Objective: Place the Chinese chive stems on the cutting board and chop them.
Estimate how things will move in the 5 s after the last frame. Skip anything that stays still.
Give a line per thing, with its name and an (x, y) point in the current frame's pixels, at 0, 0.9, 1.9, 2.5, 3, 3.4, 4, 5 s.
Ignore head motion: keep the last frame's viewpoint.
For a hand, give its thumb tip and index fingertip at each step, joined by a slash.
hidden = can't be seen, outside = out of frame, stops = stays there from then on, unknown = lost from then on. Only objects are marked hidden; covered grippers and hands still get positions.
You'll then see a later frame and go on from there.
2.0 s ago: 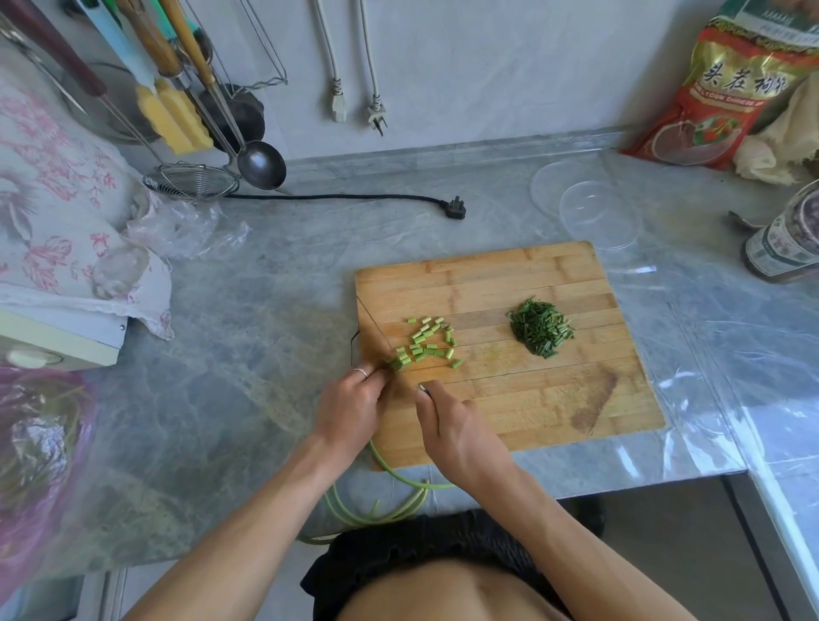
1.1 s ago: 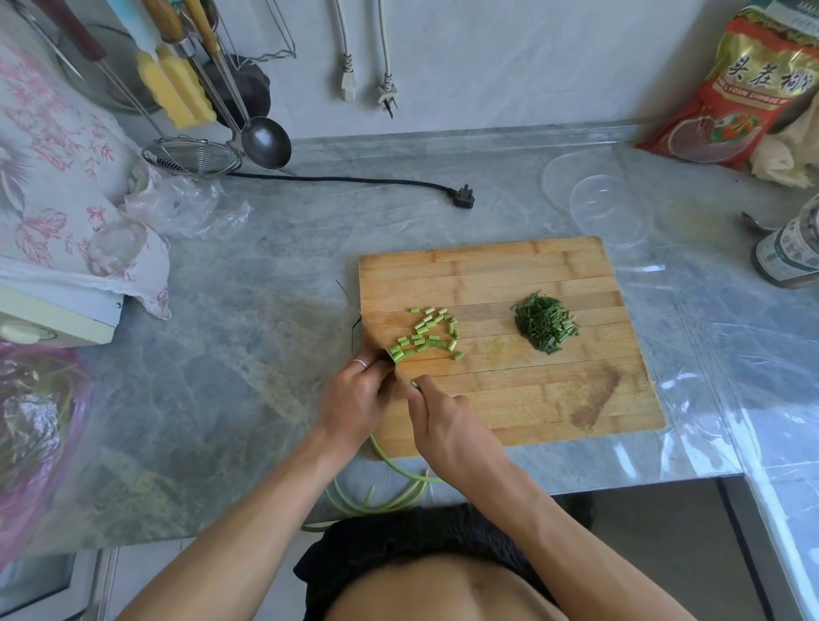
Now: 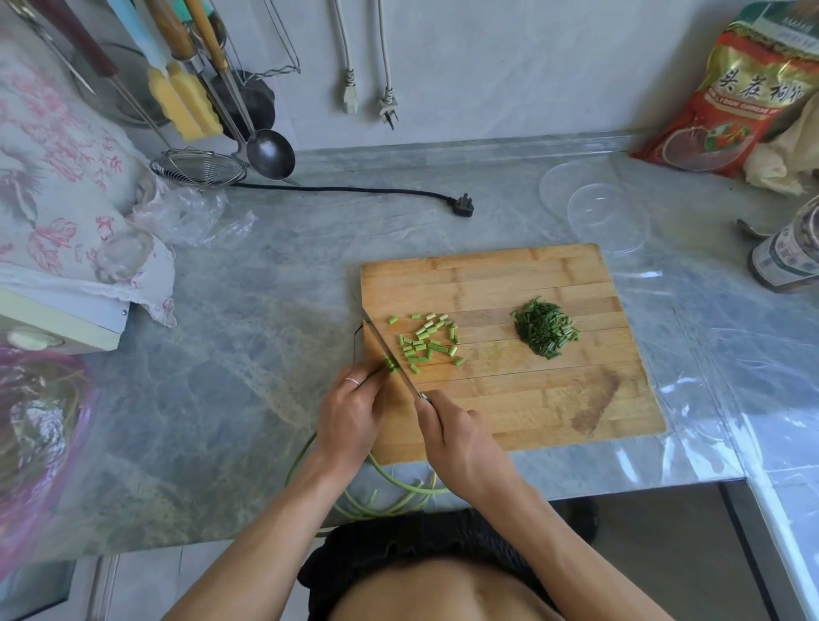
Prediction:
kitchen cleaver: (389, 350) (381, 350) (370, 350) (393, 337) (392, 348) (379, 356) (406, 348) (389, 352)
left hand: (382, 381)/(388, 370) (382, 376)/(384, 371) (386, 381)/(389, 373) (385, 377)/(385, 369) (377, 392)/(385, 376) (381, 383)/(386, 375) (381, 386)/(384, 378) (369, 404)/(390, 377)
right hand: (419, 402)/(429, 428) (424, 402)/(439, 430) (403, 401)/(411, 410) (426, 391)/(434, 420) (427, 402)/(441, 432) (421, 406)/(435, 433) (441, 400)/(455, 434) (430, 397)/(443, 425)

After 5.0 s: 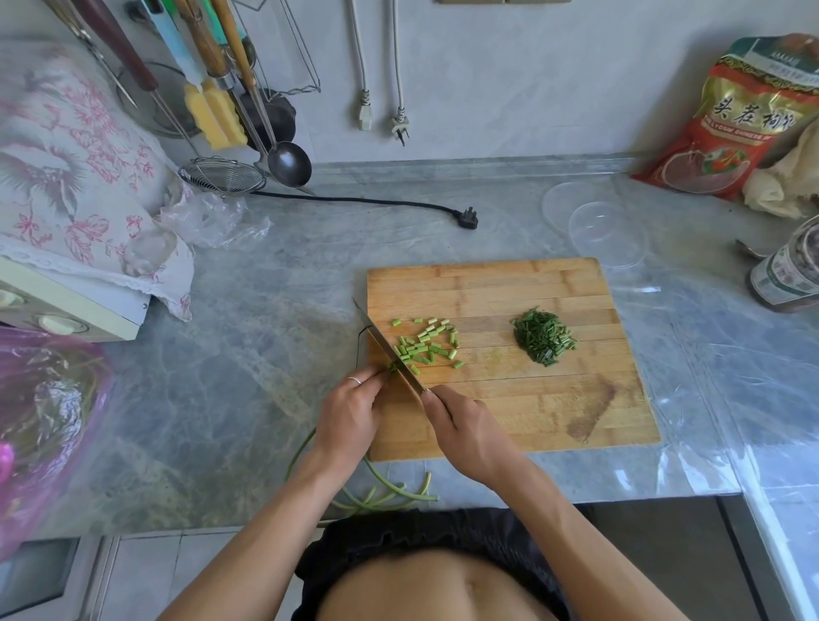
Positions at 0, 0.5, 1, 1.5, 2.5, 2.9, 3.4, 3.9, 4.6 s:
kitchen cleaver: (389, 348) (392, 347) (395, 349) (392, 348) (376, 350) (380, 348) (378, 348) (400, 335) (392, 346)
left hand: (368, 402)/(390, 376) (372, 396)/(393, 370) (373, 387)/(373, 372) (362, 400)/(380, 376) (379, 381)/(386, 369) (377, 384)/(387, 368) (382, 386)/(386, 369) (381, 385)/(381, 375) (390, 377)/(394, 366)
right hand: (426, 393)/(438, 420) (426, 393)/(438, 422) (427, 392)/(439, 423) (427, 390)/(438, 419) (416, 398)/(427, 424) (416, 394)/(431, 423) (409, 395)/(418, 413) (424, 386)/(428, 414) (426, 391)/(439, 421)

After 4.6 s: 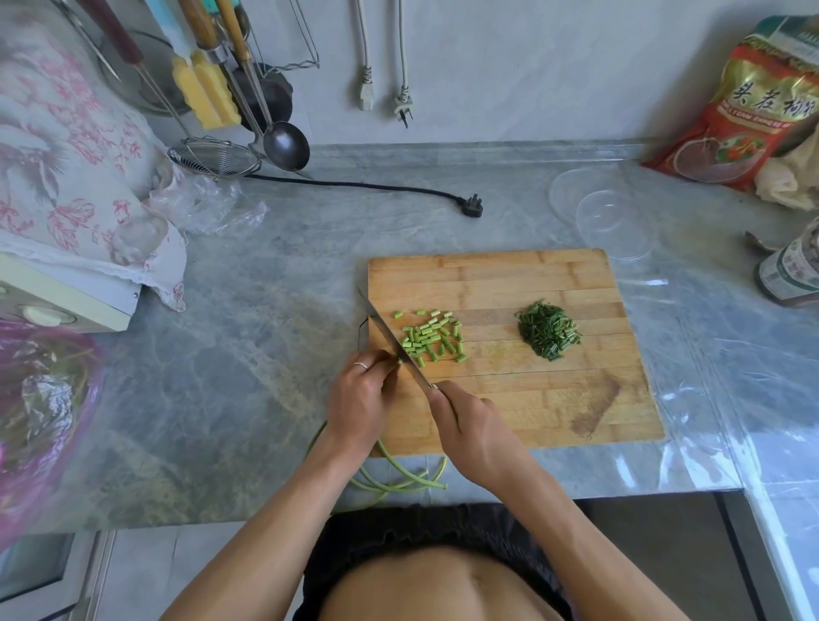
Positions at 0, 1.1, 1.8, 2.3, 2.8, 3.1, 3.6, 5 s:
kitchen cleaver: (397, 342) (386, 336) (409, 328) (382, 347) (378, 348) (376, 350) (368, 345) (385, 293)
bunch of long green chive stems: (386, 456) (389, 456) (380, 463) (378, 463) (377, 463) (375, 464) (372, 468) (380, 465)
left hand: (392, 371)/(396, 360) (389, 370)/(393, 362) (381, 378)/(391, 362) (382, 372)/(387, 368) (382, 376)/(385, 370) (379, 381)/(384, 369) (383, 381)/(390, 371) (390, 377)/(396, 369)
right hand: (432, 389)/(444, 419) (418, 387)/(426, 405) (436, 377)/(440, 405) (418, 397)/(429, 423) (416, 394)/(426, 418) (414, 401)/(424, 421) (399, 396)/(409, 408) (416, 331)/(416, 357)

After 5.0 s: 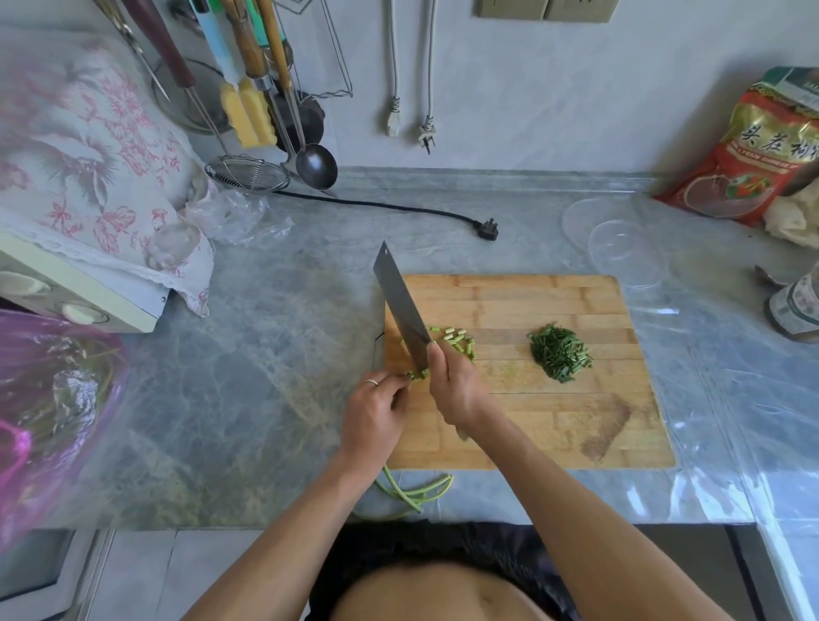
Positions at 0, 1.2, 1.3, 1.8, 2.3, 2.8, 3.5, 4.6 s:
kitchen cleaver: (403, 306) (392, 350) (389, 350) (408, 355) (412, 344) (399, 357) (391, 353) (407, 350)
left hand: (403, 390)/(409, 382) (397, 392)/(403, 381) (399, 393)/(405, 383) (397, 394)/(404, 381) (391, 401)/(398, 385) (394, 394)/(400, 382) stops
right hand: (431, 344)/(430, 370) (421, 398)/(430, 422) (414, 397)/(423, 418) (432, 404)/(438, 431) (438, 394)/(446, 425) (432, 405)/(441, 431) (416, 408)/(424, 420) (437, 407)/(445, 434)

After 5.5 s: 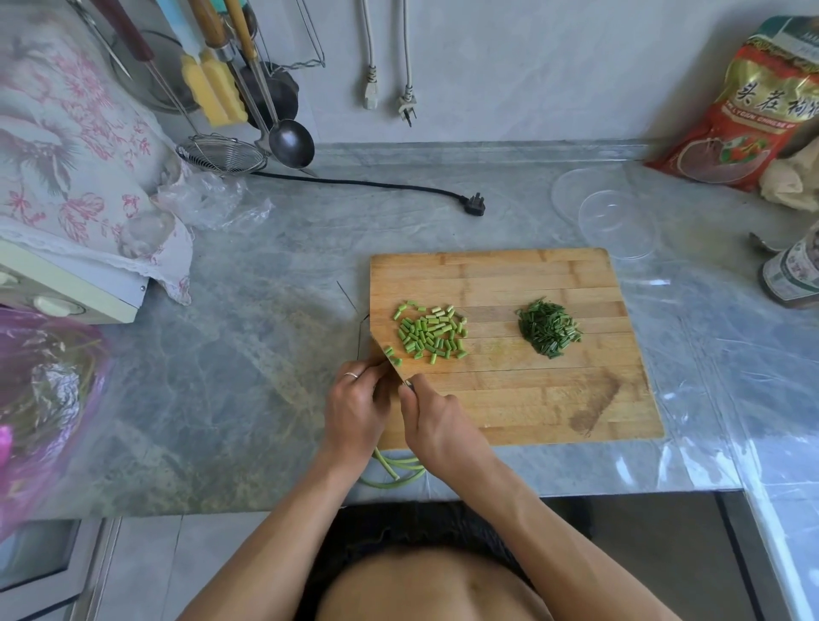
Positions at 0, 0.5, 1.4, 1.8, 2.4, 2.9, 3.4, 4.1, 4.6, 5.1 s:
kitchen cleaver: (372, 334) (399, 319) (381, 338) (378, 325) (371, 305) (368, 296) (377, 305) (373, 331) (371, 328) (394, 311)
left hand: (387, 374)/(393, 368) (373, 386)/(384, 369) (387, 371)/(394, 364) (391, 375)/(397, 369) (388, 371)/(395, 367) (384, 378)/(395, 360) (385, 377)/(392, 363) (389, 375)/(391, 364) (388, 372)/(394, 369) (384, 382)/(391, 366)
right hand: (401, 386)/(411, 401) (423, 370)/(428, 392) (415, 388)/(425, 407) (405, 376)/(412, 390) (396, 349)/(403, 373) (397, 333)/(405, 360) (416, 331)/(422, 364) (416, 373)/(425, 398) (407, 362)/(410, 392) (423, 356)/(425, 381)

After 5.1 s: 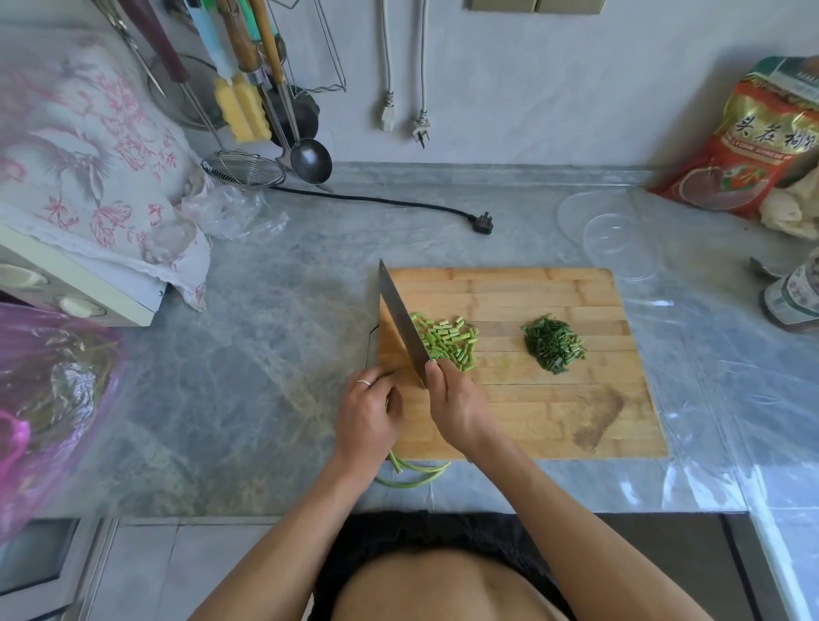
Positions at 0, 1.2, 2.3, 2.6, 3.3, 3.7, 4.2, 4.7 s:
kitchen cleaver: (404, 321) (375, 348) (403, 323) (393, 336) (381, 336) (388, 336) (395, 347) (412, 332)
right hand: (430, 365)/(432, 390) (408, 395)/(414, 409) (428, 366)/(433, 393) (426, 384)/(438, 411) (417, 377)/(421, 392) (414, 385)/(419, 402) (422, 395)/(427, 409) (442, 377)/(448, 407)

